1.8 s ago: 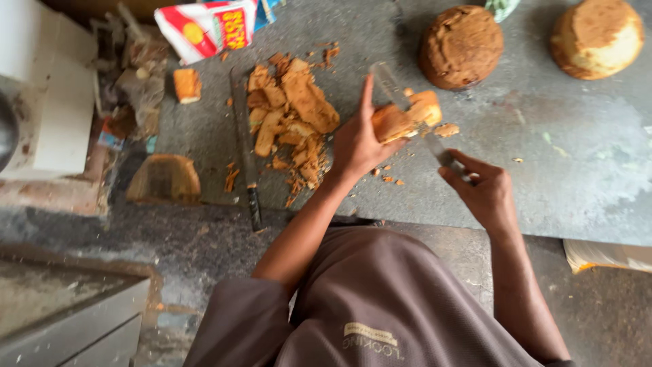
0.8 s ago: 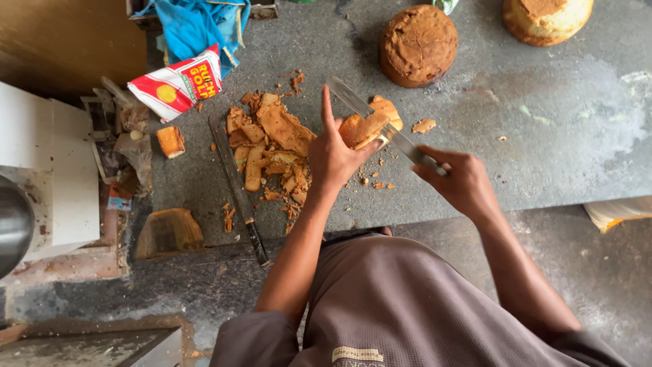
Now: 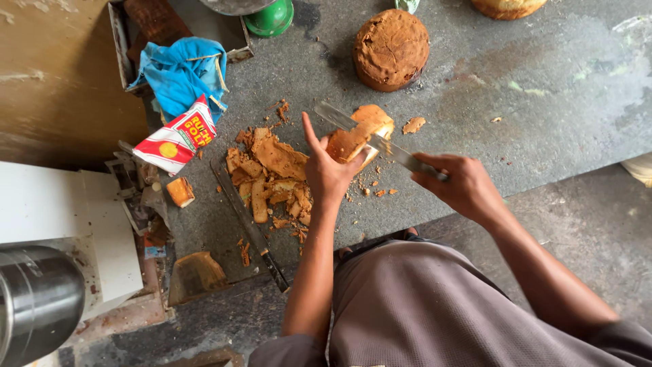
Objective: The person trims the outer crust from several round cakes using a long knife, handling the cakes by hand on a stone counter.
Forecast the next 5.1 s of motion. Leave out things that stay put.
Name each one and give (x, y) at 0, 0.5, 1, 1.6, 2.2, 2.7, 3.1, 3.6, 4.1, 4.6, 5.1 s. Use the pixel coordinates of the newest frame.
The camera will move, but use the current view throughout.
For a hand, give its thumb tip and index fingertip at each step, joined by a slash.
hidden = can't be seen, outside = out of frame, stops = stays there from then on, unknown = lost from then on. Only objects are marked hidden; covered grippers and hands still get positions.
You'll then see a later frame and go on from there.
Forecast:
long knife with green handle: (381, 143) (398, 154) (382, 146) (379, 145) (383, 149) (376, 144) (382, 148) (381, 149) (374, 146) (378, 156) (371, 144)
left hand: (368, 151)/(300, 116) (377, 147)/(312, 102) (364, 157)/(292, 128) (369, 153)/(302, 107) (377, 162)/(309, 117) (366, 160)/(297, 117) (367, 153)/(301, 106) (371, 162)/(304, 113) (359, 160)/(296, 113) (362, 154)/(293, 110) (357, 161)/(292, 123)
right hand: (417, 181)/(414, 157) (421, 184)/(420, 160) (415, 179)/(412, 157) (411, 179)/(409, 157) (404, 173)/(403, 150) (406, 175)/(406, 154) (411, 180)/(411, 159) (407, 176)/(407, 156) (408, 182)/(405, 161) (407, 186)/(404, 163) (405, 178)/(402, 153)

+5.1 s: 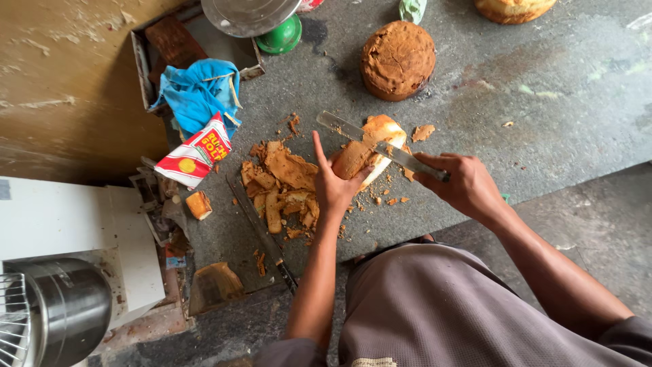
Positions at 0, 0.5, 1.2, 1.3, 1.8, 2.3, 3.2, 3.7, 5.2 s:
round yellow sponge cake: (371, 149) (371, 156) (379, 154) (374, 152) (372, 157) (373, 149) (368, 159) (363, 158) (355, 164)
left hand: (374, 166)/(310, 131) (372, 165)/(305, 128) (387, 158)/(319, 121) (388, 170)/(323, 128) (376, 166)/(308, 129) (391, 167)/(319, 126) (380, 163)/(308, 126) (371, 163)/(299, 138) (363, 175)/(297, 140)

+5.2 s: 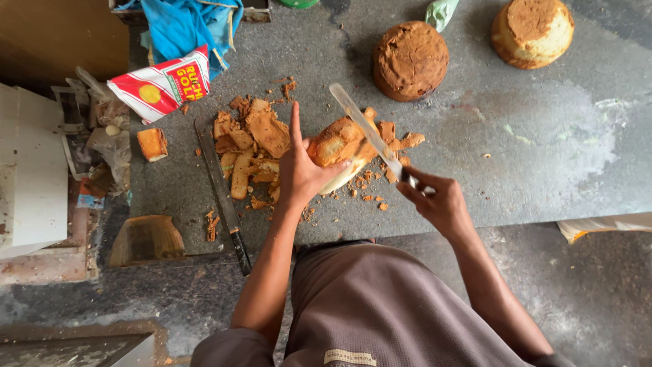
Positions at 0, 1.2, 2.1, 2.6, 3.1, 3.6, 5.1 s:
round yellow sponge cake: (344, 151) (353, 140) (258, 178) (248, 189) (356, 161) (350, 156) (355, 158)
long knife with green handle: (383, 147) (374, 144) (452, 165) (328, 164) (434, 171) (430, 179) (429, 172)
left hand: (347, 164)/(290, 106) (367, 149)/(302, 100) (215, 189)/(239, 165) (195, 195)/(221, 166) (339, 137)/(322, 140) (345, 155)/(310, 132) (389, 170)/(372, 136)
right hand: (404, 188)/(406, 168) (404, 188)/(408, 165) (455, 193)/(457, 190) (340, 180)/(338, 172) (434, 192)/(440, 184) (430, 202)/(436, 196) (427, 197)/(434, 191)

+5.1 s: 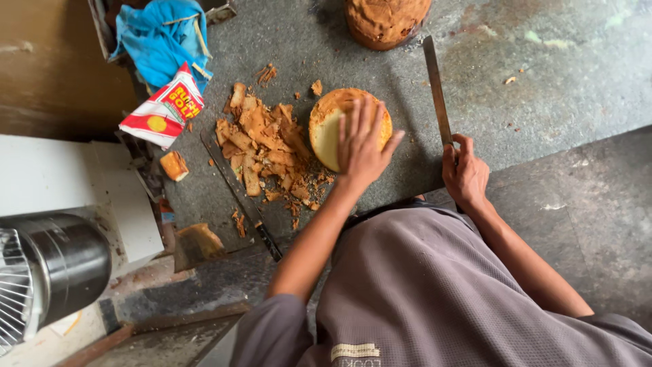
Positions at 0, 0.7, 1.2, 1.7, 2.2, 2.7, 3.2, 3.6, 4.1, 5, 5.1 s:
round yellow sponge cake: (349, 129) (349, 139) (352, 140) (348, 134) (349, 131) (353, 131) (350, 137) (346, 146) (340, 138) (334, 145) (334, 145)
long knife with green handle: (443, 120) (412, 120) (383, 126) (388, 131) (385, 138) (381, 150) (383, 169) (402, 114) (414, 112) (432, 126) (429, 121)
left hand: (391, 132)/(367, 99) (318, 109)/(318, 105) (322, 129)/(316, 121) (322, 125)/(316, 116) (326, 122)/(320, 113) (325, 119)/(320, 111) (303, 125)/(290, 116) (364, 135)/(344, 108) (335, 124)/(301, 111) (292, 138)/(267, 123) (319, 140)/(294, 120)
right hand: (446, 148)/(454, 139) (424, 176)/(426, 141) (405, 150)/(411, 157) (400, 148)/(408, 156) (399, 158)/(406, 166) (388, 161)/(399, 166) (410, 189)/(417, 190) (427, 151)/(433, 143) (431, 164)/(439, 150) (444, 177)/(448, 161) (441, 170)/(446, 154)

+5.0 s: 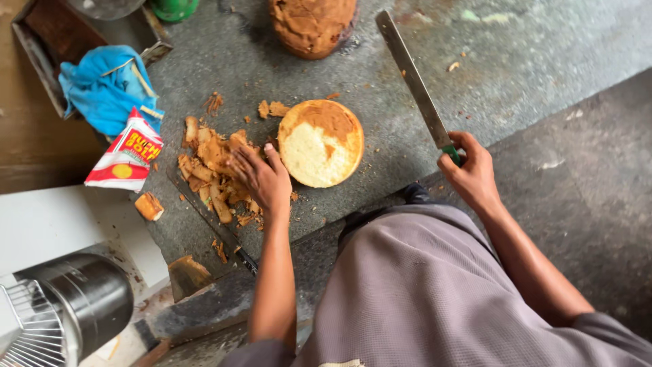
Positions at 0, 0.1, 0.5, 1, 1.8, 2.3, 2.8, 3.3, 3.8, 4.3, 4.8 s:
round yellow sponge cake: (321, 143) (321, 143) (309, 148) (311, 152) (313, 156) (315, 149) (322, 148) (316, 134) (322, 135) (315, 125) (320, 122)
long knife with green handle: (424, 100) (420, 94) (388, 135) (368, 142) (359, 143) (354, 149) (347, 147) (342, 148) (334, 153) (341, 166) (319, 152)
left hand: (277, 144)/(249, 134) (302, 142)/(272, 127) (292, 149)/(263, 136) (325, 139)/(300, 115) (315, 131)/(288, 111) (318, 126)/(292, 107) (322, 129)/(292, 107) (297, 139)/(266, 133) (309, 143)/(279, 137) (345, 130)/(310, 107) (351, 122)/(313, 99)
right hand: (444, 157)/(449, 136) (440, 149)/(444, 129) (415, 164)/(418, 165) (391, 173)/(397, 175) (385, 179)/(392, 181) (374, 177)/(381, 178) (365, 175)/(374, 175) (369, 175)/(383, 178) (359, 177)/(375, 180) (364, 179)/(376, 186) (351, 173)/(358, 172)

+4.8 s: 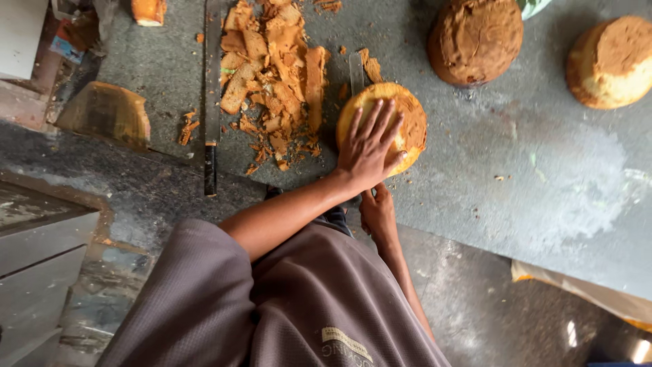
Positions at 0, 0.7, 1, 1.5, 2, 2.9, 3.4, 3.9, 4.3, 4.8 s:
round yellow sponge cake: (382, 128) (392, 133) (390, 138) (384, 126) (370, 104) (377, 131) (380, 130) (384, 131) (388, 131) (372, 128)
long knife with green handle: (365, 148) (376, 166) (368, 161) (346, 166) (397, 211) (480, 179) stops
left hand: (403, 152)/(397, 110) (415, 156)/(412, 113) (411, 158)/(412, 114) (396, 130)/(409, 78) (375, 105)/(383, 70) (363, 117)/(350, 103) (364, 120)/(348, 95) (365, 139)/(336, 126) (368, 141)/(360, 128) (372, 149)/(331, 112)
right hand: (363, 184)/(361, 187) (368, 190)/(368, 201) (363, 192)/(361, 200) (353, 190)/(356, 196) (420, 258)/(415, 257) (407, 159)/(409, 152) (401, 162)/(412, 153) (405, 141)/(435, 122) (399, 150)/(431, 123) (383, 157)/(414, 123)

